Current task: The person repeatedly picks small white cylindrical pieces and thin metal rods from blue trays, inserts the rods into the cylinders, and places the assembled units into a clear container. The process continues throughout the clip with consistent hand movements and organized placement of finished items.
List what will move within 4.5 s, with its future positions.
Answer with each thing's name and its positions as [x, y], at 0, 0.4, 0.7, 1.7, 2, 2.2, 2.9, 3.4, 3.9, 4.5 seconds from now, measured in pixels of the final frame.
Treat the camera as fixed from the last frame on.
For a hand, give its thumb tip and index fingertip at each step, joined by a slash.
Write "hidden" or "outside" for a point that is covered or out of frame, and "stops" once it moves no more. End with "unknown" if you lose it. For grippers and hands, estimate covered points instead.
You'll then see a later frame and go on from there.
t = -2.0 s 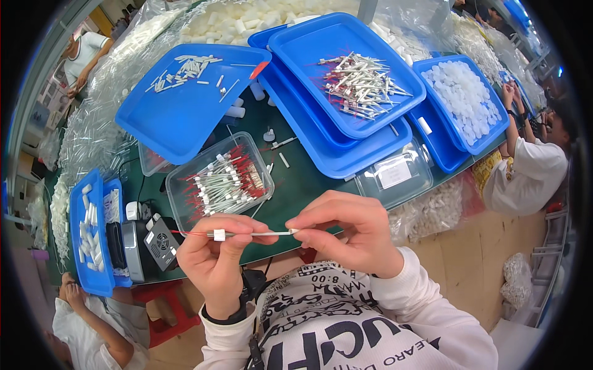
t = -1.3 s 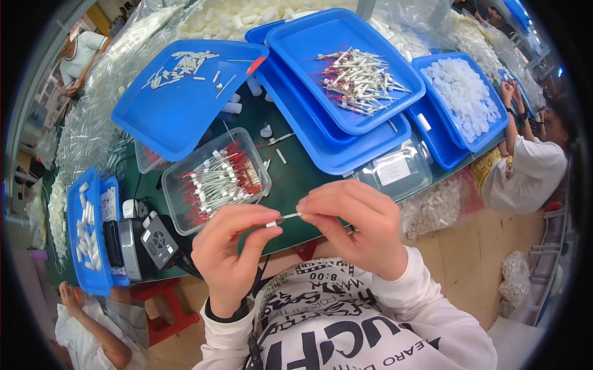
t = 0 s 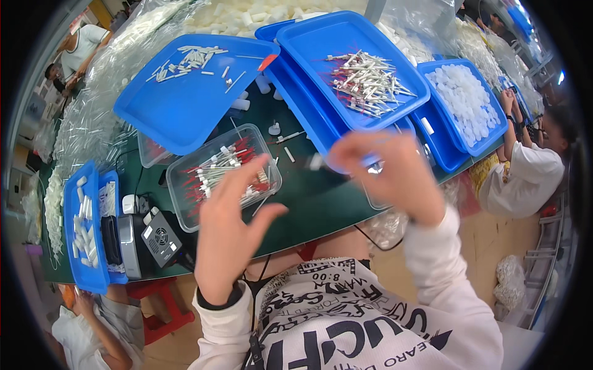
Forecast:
thin rod with white collar and red wires: [324, 164] [361, 63] hidden hidden hidden hidden hidden hidden hidden hidden
thin rod with white collar and red wires: hidden hidden hidden [241, 238] [280, 218] [290, 233] [304, 231] [362, 67] hidden hidden
small white sleeve: hidden hidden hidden [297, 243] [311, 215] [317, 220] [317, 228] hidden hidden hidden
left hand: [269, 202]/[263, 174] [232, 189]/[231, 180] [221, 177]/[217, 172] [244, 238]/[228, 228] [287, 229]/[280, 209] [286, 234]/[285, 225] [291, 238]/[289, 222] [231, 174]/[234, 160] [204, 172]/[200, 160] [214, 216]/[222, 190]
right hand: [340, 160]/[339, 153] [363, 55]/[373, 50] [202, 67]/[205, 61] [306, 246]/[294, 236] [317, 221]/[315, 210] [325, 221]/[328, 212] [322, 232]/[323, 216] [369, 71]/[380, 64] [204, 62]/[201, 62] [237, 171]/[232, 160]

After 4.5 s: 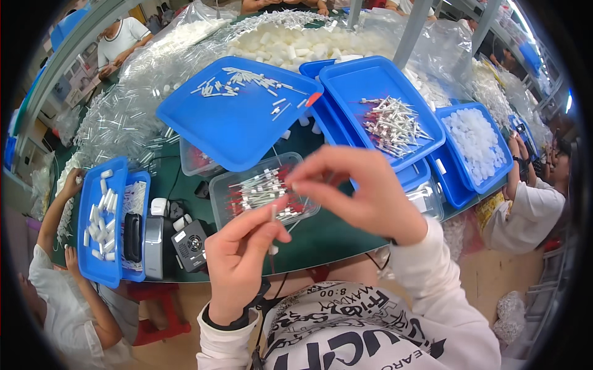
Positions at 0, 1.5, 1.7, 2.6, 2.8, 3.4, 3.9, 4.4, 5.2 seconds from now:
thin rod with white collar and red wires: [273, 236] [318, 245] [318, 249] [316, 248] [333, 189] hidden hidden hidden hidden
thin rod with white collar and red wires: hidden hidden hidden hidden hidden hidden [280, 218] [344, 226] [340, 222]
small white sleeve: hidden hidden hidden hidden hidden hidden [288, 181] [359, 221] [357, 219]
left hand: [272, 224]/[281, 203] [314, 246]/[312, 228] [317, 249]/[315, 229] [312, 253]/[302, 239] [304, 230]/[285, 194] [259, 189]/[258, 187] [273, 226]/[282, 218] [325, 232]/[333, 226] [331, 230]/[333, 214]
right hand: [303, 188]/[298, 180] [344, 249]/[347, 242] [339, 253]/[340, 246] [327, 256]/[323, 233] [346, 193]/[342, 179] [274, 96]/[272, 94] [297, 184]/[298, 178] [366, 224]/[357, 217] [364, 223]/[362, 215]

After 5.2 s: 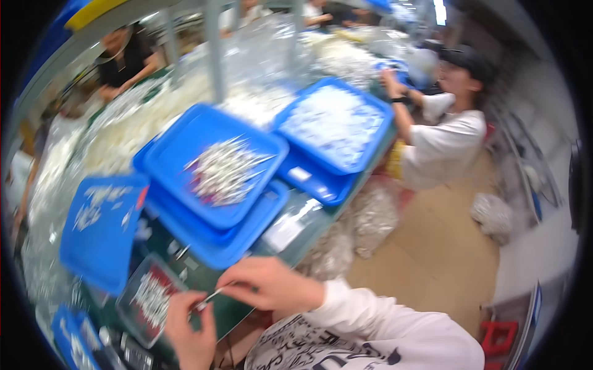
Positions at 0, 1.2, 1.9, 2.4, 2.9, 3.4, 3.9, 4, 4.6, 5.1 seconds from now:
thin rod with white collar and red wires: [208, 300] hidden [217, 218] hidden hidden hidden hidden hidden hidden hidden
thin rod with white collar and red wires: hidden hidden hidden hidden hidden hidden [138, 306] [143, 309] [166, 304] [180, 306]
left hand: [208, 307]/[199, 296] [221, 316]/[219, 312] [162, 297]/[156, 287] [167, 299]/[161, 291] [171, 292]/[165, 288] [155, 282]/[151, 282] [135, 305]/[131, 299] [139, 309]/[136, 305] [158, 303]/[151, 296] [170, 306]/[163, 300]
right hand: [229, 290]/[223, 284] [232, 318]/[220, 298] [225, 217]/[232, 215] [210, 168]/[217, 159] [120, 211]/[121, 206] [122, 206]/[121, 206] [153, 276]/[147, 266] [174, 297]/[169, 290] [200, 308]/[197, 304] [210, 309]/[202, 306]

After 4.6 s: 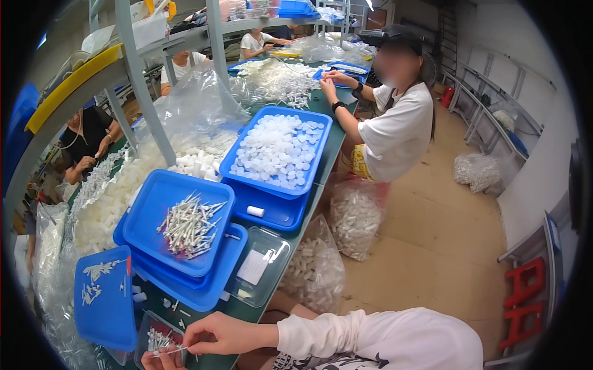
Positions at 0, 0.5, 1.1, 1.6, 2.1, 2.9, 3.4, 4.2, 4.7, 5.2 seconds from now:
thin rod with white collar and red wires: [167, 352] [178, 352] [196, 351] [200, 354] [200, 352] hidden hidden hidden hidden hidden
thin rod with white collar and red wires: hidden hidden hidden hidden hidden hidden hidden [137, 347] [170, 355] [193, 347]
small white sleeve: hidden hidden hidden hidden hidden hidden hidden hidden [171, 344] [194, 344]
left hand: [161, 353]/[154, 349] [170, 354]/[164, 350] [198, 352]/[193, 348] [199, 355]/[197, 352] [201, 354]/[196, 349] [173, 351]/[168, 349] [169, 345]/[168, 345] [137, 350]/[142, 341] [170, 361]/[169, 357] [193, 352]/[187, 345]
right hand: [193, 350]/[191, 348] [201, 349]/[195, 349] [208, 348]/[207, 342] [210, 351]/[207, 349] [211, 348]/[208, 344] [151, 240]/[154, 229] [111, 266]/[112, 263] [114, 271]/[113, 267] [176, 345]/[168, 341] [200, 339]/[192, 338]

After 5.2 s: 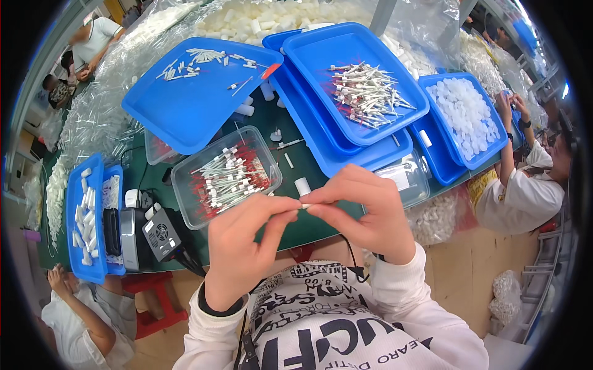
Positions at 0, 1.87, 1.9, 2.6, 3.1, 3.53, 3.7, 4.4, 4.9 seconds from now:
small white sleeve: hidden hidden hidden hidden hidden [255, 96] [236, 100] [452, 246] [395, 246]
left hand: [288, 213]/[293, 200] [232, 190]/[229, 185] [233, 190]/[231, 186] [245, 176]/[239, 175] [240, 164]/[237, 167] [225, 168]/[226, 163] [233, 156]/[235, 150] [219, 186]/[220, 172] [200, 167]/[199, 167]
right hand: [318, 206]/[313, 198] [341, 64]/[345, 53] [329, 61]/[333, 50] [239, 76]/[236, 71] [239, 62]/[235, 55] [255, 93]/[255, 86] [243, 104]/[243, 99] [456, 249]/[446, 245] [397, 247]/[391, 251]

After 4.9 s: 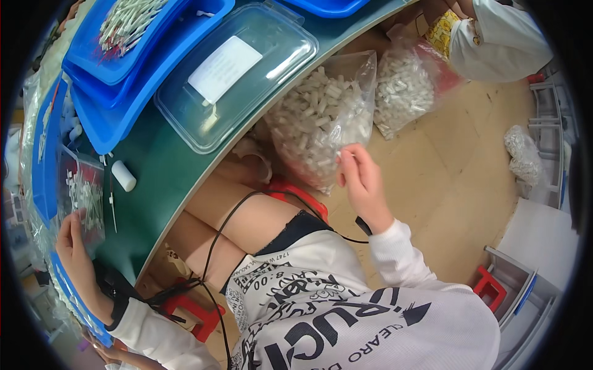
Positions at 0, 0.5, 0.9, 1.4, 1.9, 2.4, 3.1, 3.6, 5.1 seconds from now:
thin rod with white collar and red wires: [112, 203] [112, 203] [112, 203] [112, 203] [112, 203] [122, 188] [118, 201] [93, 283] [127, 263]
small white sleeve: [339, 154] hidden hidden hidden hidden [181, 256] [137, 225] [110, 299] [121, 266]
left hand: [73, 216]/[80, 212] [72, 245]/[70, 231] [61, 242]/[62, 227] [89, 218]/[88, 212] [72, 217]/[72, 215] [128, 207]/[120, 199] [117, 211]/[113, 205] [82, 295]/[71, 274] [125, 276]/[113, 270]
right hand: [343, 155]/[338, 164] [266, 145]/[269, 145] [267, 154]/[272, 149] [295, 164]/[297, 161] [322, 163]/[325, 166] [186, 260]/[185, 250] [140, 231]/[142, 220] [119, 303]/[98, 292] [124, 263]/[114, 259]

